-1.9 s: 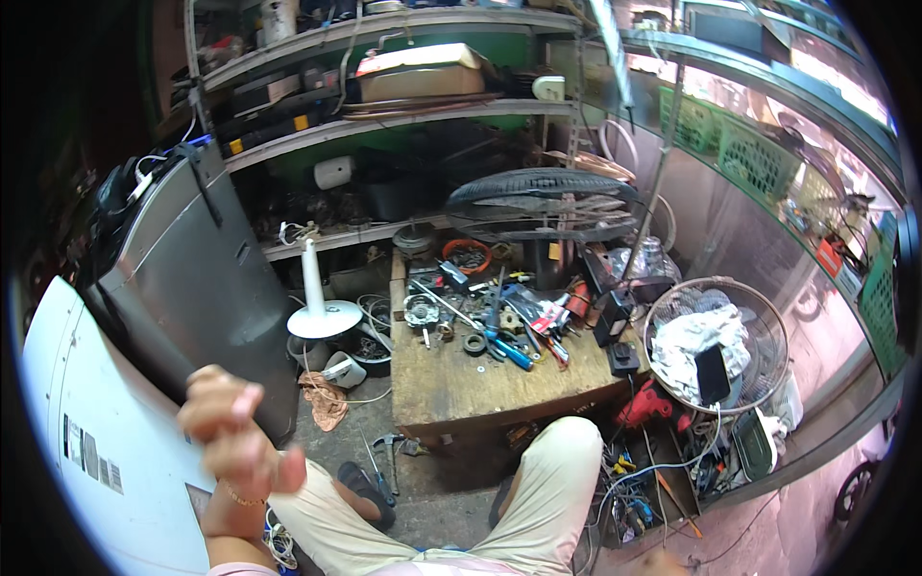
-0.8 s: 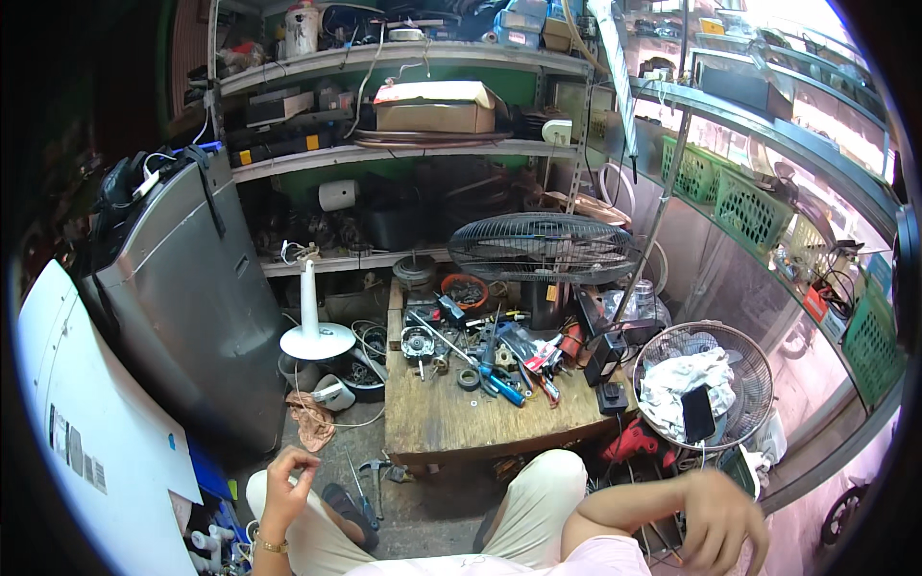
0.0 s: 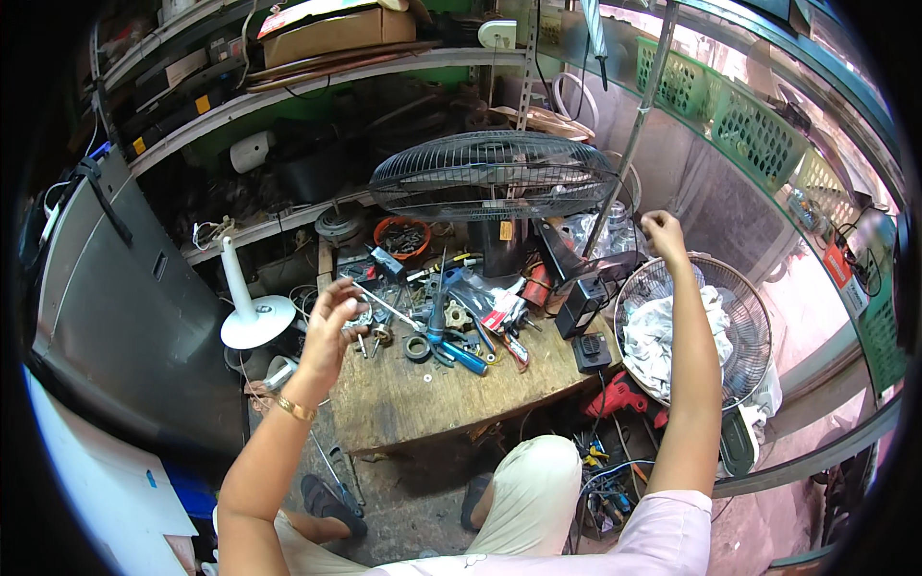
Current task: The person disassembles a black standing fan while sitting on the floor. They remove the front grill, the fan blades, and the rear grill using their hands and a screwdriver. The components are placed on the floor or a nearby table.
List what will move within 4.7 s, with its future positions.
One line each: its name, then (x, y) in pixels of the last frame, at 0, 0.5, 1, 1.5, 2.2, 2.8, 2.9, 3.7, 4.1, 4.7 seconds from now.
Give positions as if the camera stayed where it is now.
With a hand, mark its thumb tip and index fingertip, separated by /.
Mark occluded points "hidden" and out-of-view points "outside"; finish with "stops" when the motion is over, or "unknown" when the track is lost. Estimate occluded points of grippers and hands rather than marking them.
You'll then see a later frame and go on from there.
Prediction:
black fan body with rear grill: (501, 213) (501, 213) (492, 210) (492, 210) (486, 202) (398, 231) (345, 258) (172, 525) (250, 515) (289, 471)
front wire fan grill: (493, 156) (493, 156) (484, 153) (481, 152) (463, 144) (334, 157) (263, 198) (104, 461) (207, 477) (266, 442)
translucent five-blade fan propeller: (498, 179) (498, 179) (488, 177) (486, 177) (472, 175) (357, 191) (293, 227) (124, 490) (221, 495) (272, 450)
left hand: (350, 305)/(349, 286) (351, 288)/(351, 269) (343, 168)/(356, 210) (364, 173)/(391, 201) (347, 197)/(365, 208) (223, 291)/(256, 271) (184, 342)/(206, 310) unknown
right hand: (638, 220)/(640, 220) (645, 217)/(648, 220) (615, 153)/(600, 177) (609, 157)/(581, 165) (614, 133)/(583, 138) (587, 85)/(550, 87) (561, 88)/(520, 85) outside/(290, 501) (415, 526)/(392, 496) (436, 516)/(429, 486)

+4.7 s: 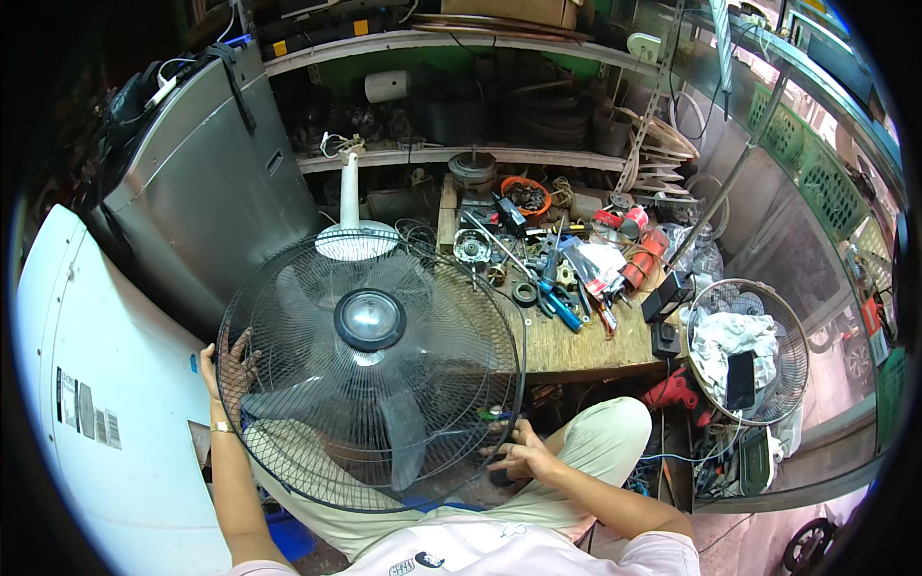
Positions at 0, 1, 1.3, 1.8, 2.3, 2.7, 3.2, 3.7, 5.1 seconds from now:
black fan body with rear grill: (372, 377) (367, 376) (366, 377) (368, 379) (368, 383) (368, 378) (368, 384) (366, 380) (402, 382)
front wire fan grill: (370, 338) (360, 351) (357, 353) (358, 355) (357, 361) (359, 357) (360, 360) (382, 346) (404, 348)
translucent five-blade fan propeller: (369, 350) (362, 360) (359, 362) (360, 364) (360, 368) (361, 364) (361, 368) (376, 356) (403, 358)
silver motor end housing: (473, 248) (473, 248) (473, 248) (473, 248) (473, 248) (469, 252) (600, 216) (590, 232) (612, 243)
left hand: (210, 345)/(231, 323) (214, 349)/(233, 334) (219, 354)/(229, 336) (213, 354)/(230, 338) (215, 354)/(232, 339) (216, 352)/(232, 336) (210, 356)/(228, 338) (210, 351)/(236, 338) (238, 351)/(251, 335)
right hand: (504, 450)/(502, 422) (498, 274)/(491, 271) (511, 263)/(498, 250) (601, 235)/(597, 216) (524, 238)/(518, 227) (480, 252)/(487, 242) (613, 221)/(617, 217) (591, 241)/(591, 231) (557, 360)/(551, 353)

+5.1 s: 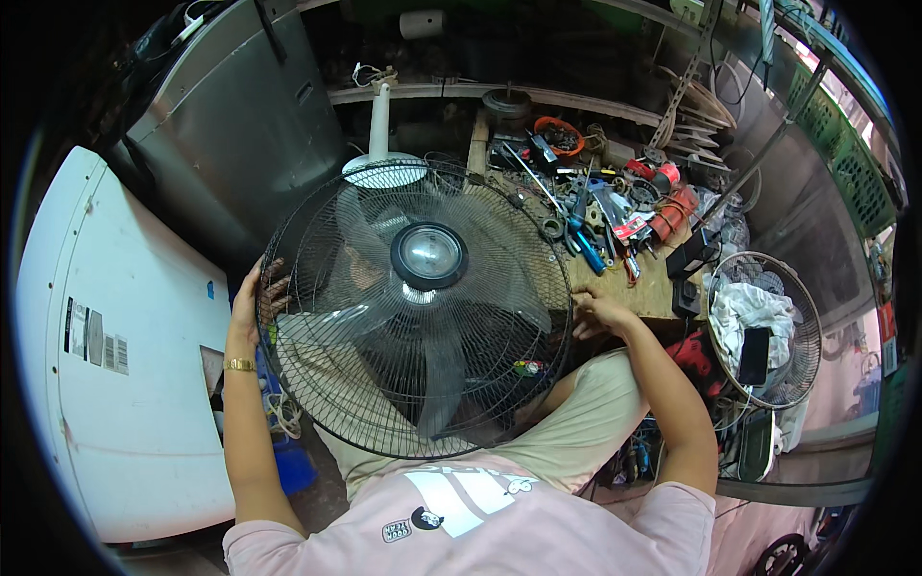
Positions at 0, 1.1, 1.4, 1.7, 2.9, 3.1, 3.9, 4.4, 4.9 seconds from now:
front wire fan grill: (426, 271) (430, 270) (454, 264) (435, 264) (420, 287) (426, 274) (433, 270) (431, 264) (429, 249)
translucent five-blade fan propeller: (424, 281) (424, 282) (448, 273) (430, 275) (420, 293) (426, 281) (431, 287) (430, 280) (428, 272)
left hand: (257, 268)/(271, 253) (312, 420)/(280, 374) (288, 411)/(272, 371) (267, 281)/(281, 277) (250, 298)/(257, 283) (253, 296)/(259, 279) (265, 336)/(260, 312) (251, 309)/(263, 292) (256, 284)/(267, 271)
right hand: (578, 301)/(573, 294) (583, 313)/(587, 310) (586, 308)/(589, 305) (582, 307)/(586, 305) (499, 179)/(506, 189) (524, 192)/(520, 195) (500, 453)/(508, 450) (583, 306)/(584, 300) (585, 272)/(579, 279)

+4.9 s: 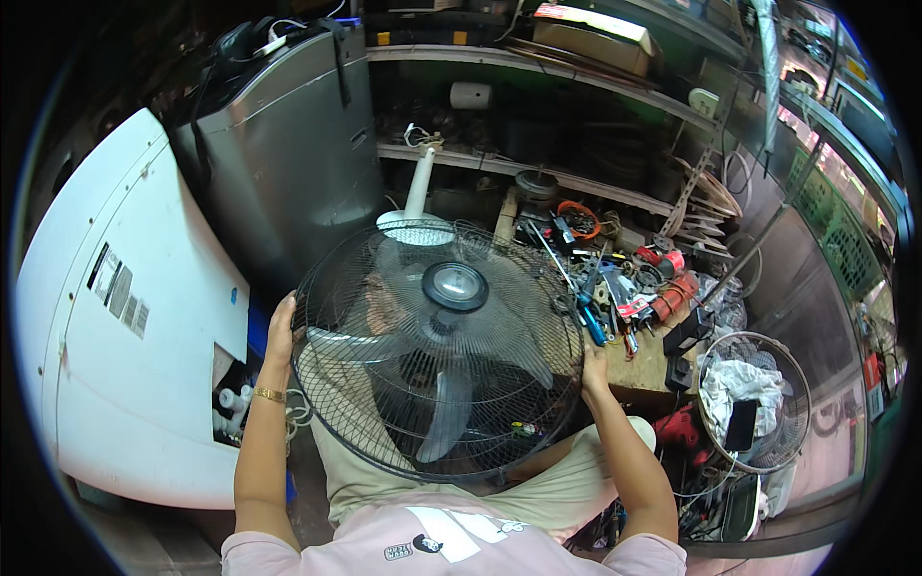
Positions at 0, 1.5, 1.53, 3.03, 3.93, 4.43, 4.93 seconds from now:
black fan body with rear grill: (444, 346) (438, 363) (438, 363) (438, 363) (439, 352) (432, 351) (425, 354)
front wire fan grill: (452, 304) (461, 304) (455, 302) (545, 102) (638, 237) (635, 260) (620, 259)
left hand: (288, 300)/(299, 293) (309, 271)/(305, 295) (302, 271)/(298, 296) (372, 151)/(381, 141) (289, 310)/(292, 290) (309, 329)/(308, 302) (421, 370)/(424, 373)
right hand: (587, 344)/(581, 351) (613, 323)/(593, 330) (608, 320)/(588, 331) (746, 117)/(772, 82) (656, 281)/(667, 263) (648, 303)/(658, 282) (445, 343)/(443, 313)

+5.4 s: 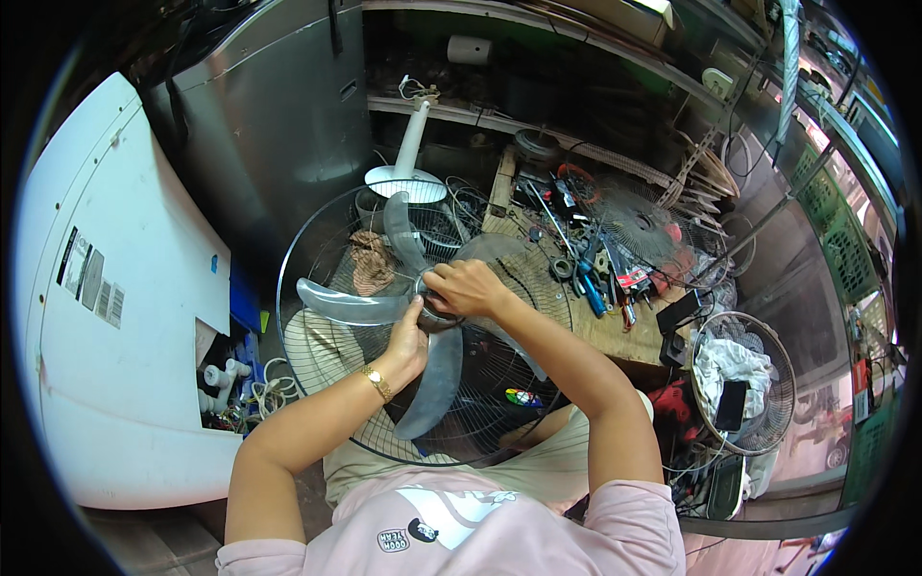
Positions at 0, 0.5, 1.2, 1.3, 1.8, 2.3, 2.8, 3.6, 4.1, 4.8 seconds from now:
translucent five-blade fan propeller: (439, 298) (442, 295) (438, 299) (444, 297) (440, 299) (440, 295) (448, 283) (612, 158) (656, 219) (639, 216)
black blade cap nut: (441, 291) (445, 292) (441, 292) (447, 292) (451, 280) (469, 270) hidden hidden hidden hidden
left hand: (416, 295)/(432, 293) (420, 296)/(436, 294) (423, 289)/(439, 288) (424, 289)/(439, 287) (425, 292)/(436, 291) (434, 292)/(439, 293) (441, 274)/(449, 275) (472, 279)/(476, 258) (442, 305)/(445, 301) (434, 291)/(446, 266)
right hand: (429, 298)/(436, 279) (449, 297)/(447, 274) (451, 285)/(455, 248) (452, 280)/(456, 237) (456, 289)/(447, 260) (456, 283)/(469, 261) (457, 274)/(469, 238) (664, 229)/(676, 203) (684, 242)/(696, 232) (646, 228)/(659, 220)

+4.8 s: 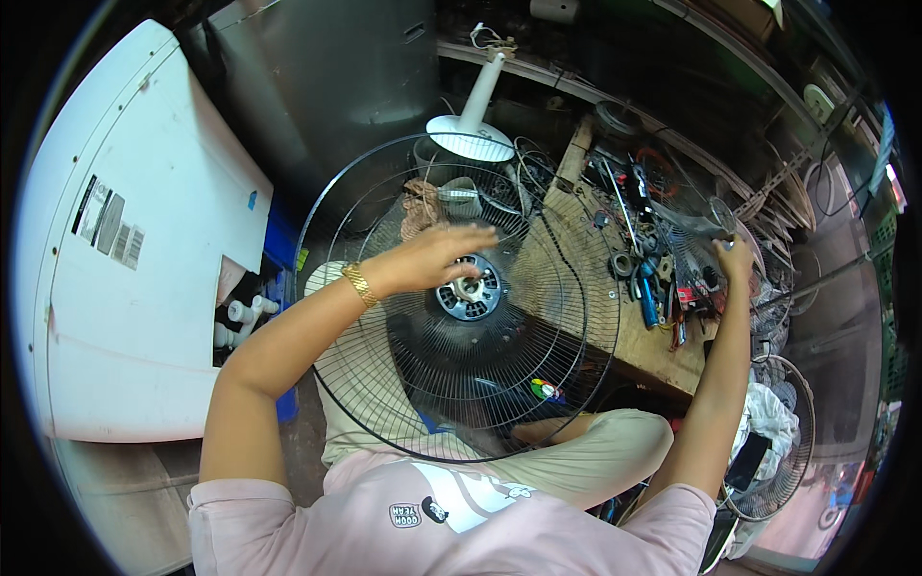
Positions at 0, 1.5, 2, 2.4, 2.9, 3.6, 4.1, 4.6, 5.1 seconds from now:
black fan body with rear grill: (467, 291) (466, 290) (467, 290) (465, 288) (462, 290) (513, 251) (628, 261) (602, 240) (602, 241)
left hand: (474, 268)/(492, 241) (318, 245)/(318, 215) (319, 243)/(318, 214) (322, 245)/(323, 219) (318, 268)/(320, 217) (614, 126)/(582, 13) (868, 285)/(844, 135) (499, 155)/(488, 123) (494, 217)/(520, 204)
right hand: (720, 240)/(734, 235) (488, 280)/(499, 271) (487, 280)/(498, 272) (476, 285)/(474, 264) (474, 288)/(468, 269) (557, 264)/(576, 230) (633, 279)/(647, 252) (621, 270)/(635, 231) (616, 265)/(620, 238)

